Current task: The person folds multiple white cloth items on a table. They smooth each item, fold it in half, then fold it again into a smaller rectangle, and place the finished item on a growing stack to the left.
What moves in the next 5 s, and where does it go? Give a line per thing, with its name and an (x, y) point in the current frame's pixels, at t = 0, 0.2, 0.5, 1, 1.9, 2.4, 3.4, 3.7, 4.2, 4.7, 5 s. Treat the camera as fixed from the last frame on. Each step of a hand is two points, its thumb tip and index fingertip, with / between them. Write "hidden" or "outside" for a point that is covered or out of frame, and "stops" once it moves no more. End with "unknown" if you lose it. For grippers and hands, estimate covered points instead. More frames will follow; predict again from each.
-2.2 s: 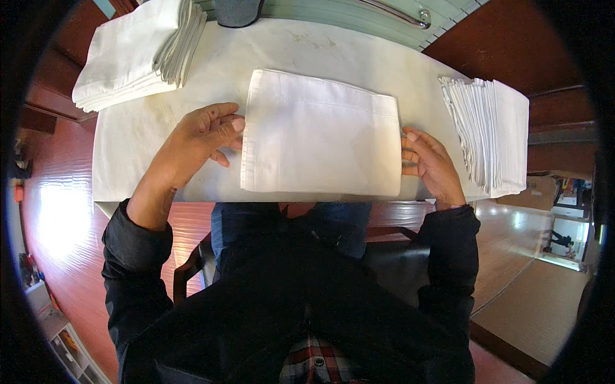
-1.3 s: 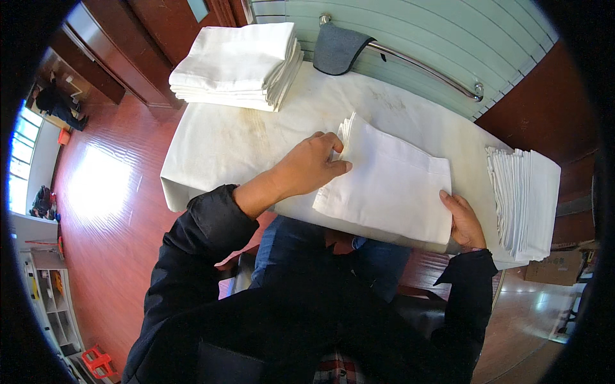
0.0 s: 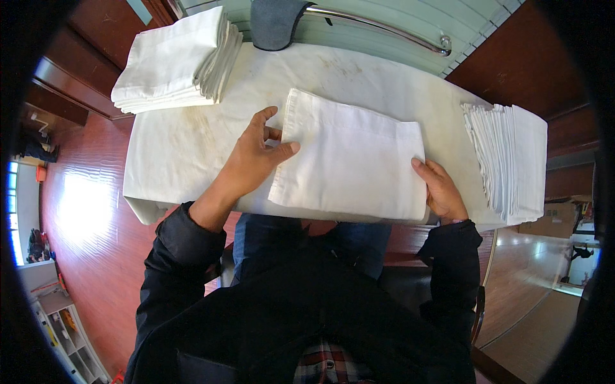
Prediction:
white folded cloth: (350, 158) (351, 157) (353, 154) (166, 38) (169, 62) (172, 40) (167, 50) stops
white folded cloth: (529, 161) (529, 161) (529, 161) (529, 161) (529, 161) (529, 161) (530, 154) (533, 146) (343, 162) (359, 163) (344, 173)
left hand: (296, 147)/(273, 114) (300, 157)/(282, 125) (297, 151)/(290, 104) (129, 42)/(135, 22) (139, 68)/(140, 58) (182, 63)/(184, 45) (168, 67)/(169, 60) (168, 69)/(168, 58) (279, 134)/(290, 142) (314, 169)/(311, 162) (297, 139)/(290, 162)
right hand: (416, 160)/(405, 162) (414, 162)/(405, 160) (427, 148)/(419, 133) outside (214, 40)/(223, 43) (316, 93)/(320, 77) (520, 158)/(522, 159) (540, 144)/(534, 146) (306, 167)/(308, 168) (293, 139)/(312, 135) (351, 118)/(356, 131)

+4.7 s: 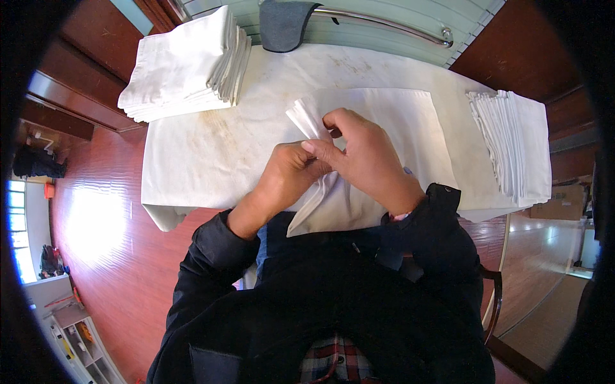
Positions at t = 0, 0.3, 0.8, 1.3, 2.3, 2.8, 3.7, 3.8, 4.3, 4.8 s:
white folded cloth: (380, 154) (369, 163) (370, 6) (387, 168) (381, 148) (388, 142) (380, 144) (382, 142) (436, 144) (486, 214)
left hand: (334, 164)/(331, 158) (317, 135)/(312, 158) unknown
right hand: (314, 136)/(330, 131) (367, 113)/(373, 125) unknown

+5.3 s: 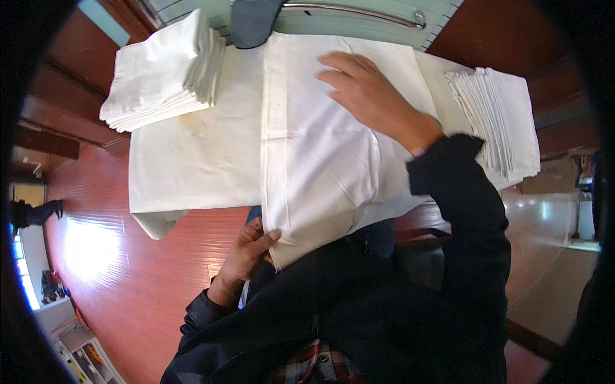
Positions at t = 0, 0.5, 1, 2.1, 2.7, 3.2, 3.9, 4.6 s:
white folded cloth: (336, 144) (353, 148) (372, 176) (360, 131) (370, 186) (365, 144) (363, 148) (363, 151)
left hand: (278, 234)/(283, 226) (290, 253)/(296, 241) (246, 242)/(249, 209) (263, 140)/(270, 133) (258, 268)/(265, 249) (283, 78)/(268, 90) (285, 81)/(280, 68) (355, 86)/(352, 81)
right hand: (339, 91)/(328, 76) (411, 201)/(414, 192) (464, 228)/(469, 203) (459, 136)/(453, 144) (478, 230)/(470, 231) (453, 106)/(448, 113) (439, 106)/(437, 113) (435, 105)/(437, 105)

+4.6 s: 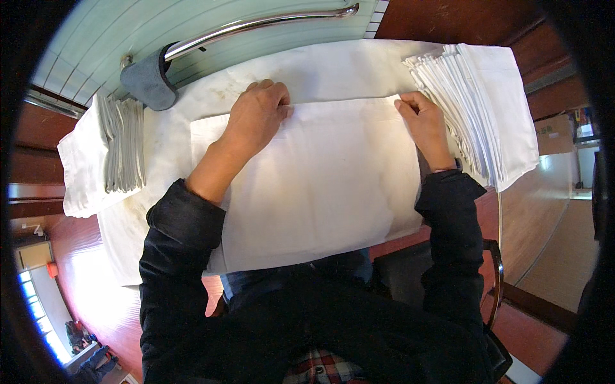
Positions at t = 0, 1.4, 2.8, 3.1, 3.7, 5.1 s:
white folded cloth: (312, 182) (312, 180) (304, 180) (290, 169) (276, 158) (275, 161)
left hand: (286, 109)/(281, 105) (305, 107)/(296, 103) (210, 117)/(206, 119) (178, 116)/(177, 116) (195, 168)/(187, 170) (266, 224)/(250, 181)
right hand: (397, 102)/(400, 100) (406, 94)/(404, 86) (398, 90)/(396, 84) (391, 72)/(391, 66) (369, 98)/(374, 103) (338, 193)/(342, 157)

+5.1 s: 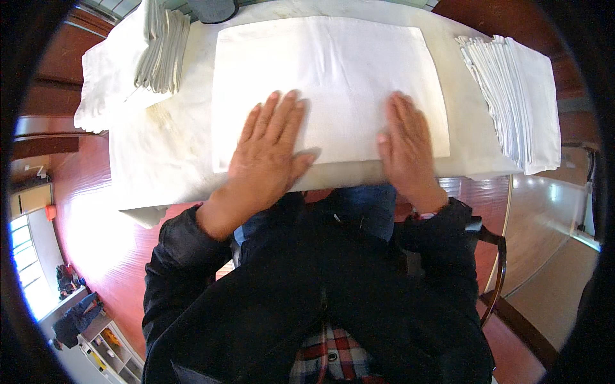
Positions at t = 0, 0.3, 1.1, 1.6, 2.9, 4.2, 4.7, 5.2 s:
white folded cloth: (330, 91) (330, 91) (330, 91) (330, 91) (330, 91) (327, 88) (308, 96) (293, 106)
left hand: (304, 153)/(299, 102) (271, 151)/(259, 99) (303, 72)/(280, 34) (315, 71)/(310, 37) (259, 164)/(248, 112) (230, 72)/(222, 74) (195, 91)/(192, 84) (193, 124)/(188, 110)
right hand: (383, 136)/(393, 101) (422, 140)/(436, 110) (383, 76)/(395, 49) (323, 65)/(326, 37) (404, 135)/(414, 101) (421, 64)/(419, 65) (410, 63)/(404, 58) (401, 86)/(400, 80)

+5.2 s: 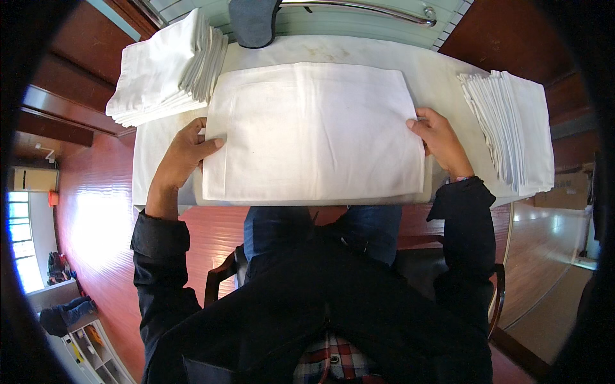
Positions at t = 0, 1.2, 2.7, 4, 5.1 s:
white folded cloth: (313, 132) (350, 131) (365, 136) (364, 132) (313, 111)
left hand: (223, 136)/(217, 123) (350, 69)/(338, 53) (349, 78)/(335, 66) (376, 79)/(363, 66) (298, 132)/(295, 94)
right hand: (408, 120)/(408, 115) (394, 144)/(396, 139) (404, 202)/(415, 185) (411, 194)/(420, 181) (357, 97)/(360, 74)

